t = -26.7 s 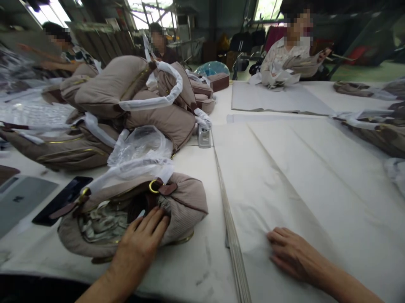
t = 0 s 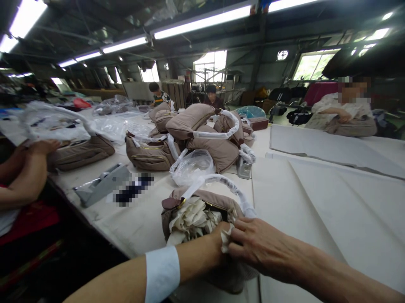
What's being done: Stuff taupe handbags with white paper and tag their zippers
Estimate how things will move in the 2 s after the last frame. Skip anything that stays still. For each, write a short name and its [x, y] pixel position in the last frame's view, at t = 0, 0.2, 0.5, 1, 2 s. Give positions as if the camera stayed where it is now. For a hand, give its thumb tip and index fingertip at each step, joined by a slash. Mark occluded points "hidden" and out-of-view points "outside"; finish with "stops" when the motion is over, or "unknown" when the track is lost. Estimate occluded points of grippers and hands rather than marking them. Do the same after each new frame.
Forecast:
taupe handbag with white-wrapped handle: [206, 236] [211, 231] [212, 242] [219, 240] [222, 249]
white stuffing paper: [197, 221] [205, 216] [213, 232] [221, 233] [221, 234]
right hand: [230, 259]/[231, 260] [242, 255]/[243, 255] [255, 279]/[252, 274] [277, 278]/[270, 267] [266, 252]/[268, 268]

